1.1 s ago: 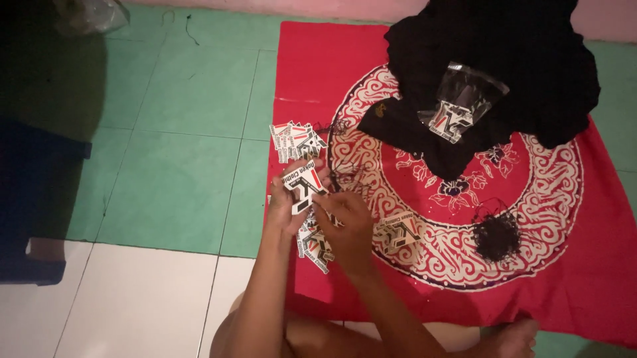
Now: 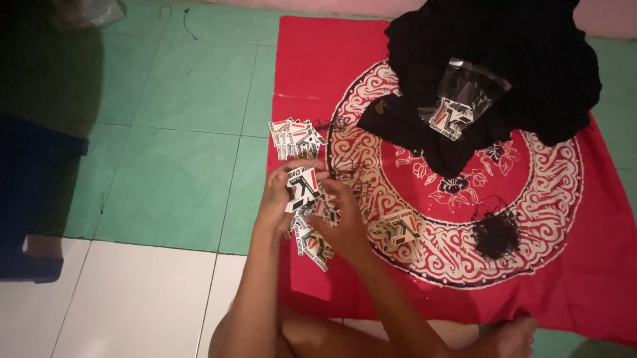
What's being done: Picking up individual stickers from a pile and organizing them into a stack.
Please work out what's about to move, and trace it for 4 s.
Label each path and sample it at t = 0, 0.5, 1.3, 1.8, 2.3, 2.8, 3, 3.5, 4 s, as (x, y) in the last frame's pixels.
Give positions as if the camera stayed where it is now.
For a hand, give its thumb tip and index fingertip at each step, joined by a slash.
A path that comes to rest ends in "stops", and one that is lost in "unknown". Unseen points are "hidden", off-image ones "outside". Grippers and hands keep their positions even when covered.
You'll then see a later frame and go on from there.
stack of white logo stickers: (304, 188) (299, 185) (284, 180) (287, 181) (297, 180) (297, 180) (296, 180) (307, 188) (322, 204)
single white logo sticker: hidden hidden hidden hidden hidden (342, 232) (343, 231) (358, 222) (334, 196)
left hand: (278, 171)/(315, 163) (267, 169)/(306, 160) (254, 171)/(285, 154) (256, 168)/(290, 154) (267, 166)/(299, 156) (267, 166)/(299, 155) (266, 166)/(298, 155) (279, 169)/(317, 162) (309, 193)/(330, 178)
right hand: (304, 219)/(322, 182) (305, 211)/(303, 227) (318, 255)/(317, 219) (329, 240)/(333, 225) (336, 248)/(341, 213) (340, 250)/(341, 234) (339, 253)/(344, 237) (361, 232)/(364, 216) (337, 192)/(329, 180)

